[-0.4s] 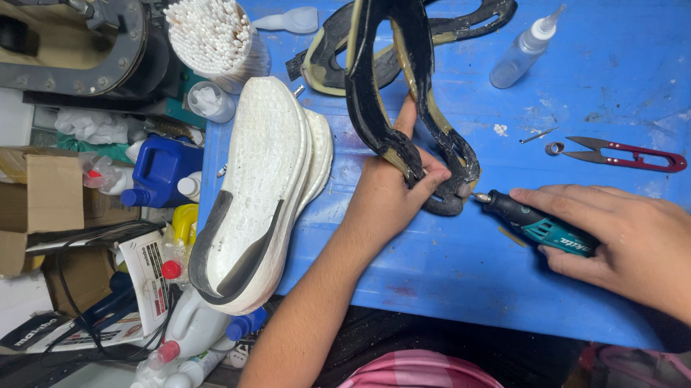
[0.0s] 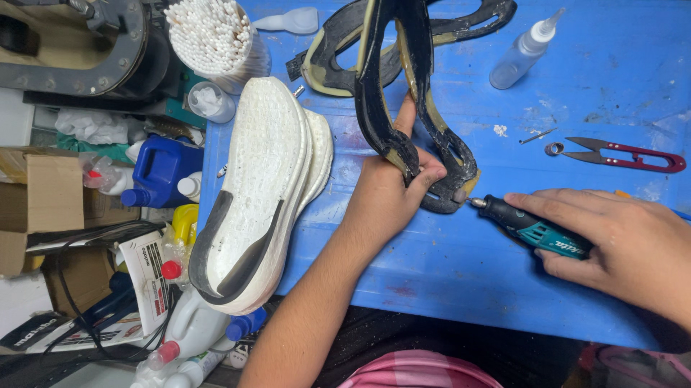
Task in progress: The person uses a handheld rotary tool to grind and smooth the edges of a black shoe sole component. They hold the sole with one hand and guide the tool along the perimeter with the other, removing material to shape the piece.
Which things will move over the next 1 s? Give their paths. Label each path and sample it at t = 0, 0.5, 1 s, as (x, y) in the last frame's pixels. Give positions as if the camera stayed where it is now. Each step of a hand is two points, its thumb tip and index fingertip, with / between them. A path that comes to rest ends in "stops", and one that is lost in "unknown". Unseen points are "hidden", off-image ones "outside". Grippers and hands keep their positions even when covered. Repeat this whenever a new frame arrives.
black cut-out shoe sole piece: (419, 99) (416, 102) (408, 115)
teal and black rotary tool: (536, 231) (558, 229) (552, 219)
left hand: (440, 173)/(405, 92) (431, 174)/(405, 97) (396, 181)/(392, 125)
right hand: (542, 258)/(509, 192) (554, 261)/(538, 189) (542, 252)/(541, 177)

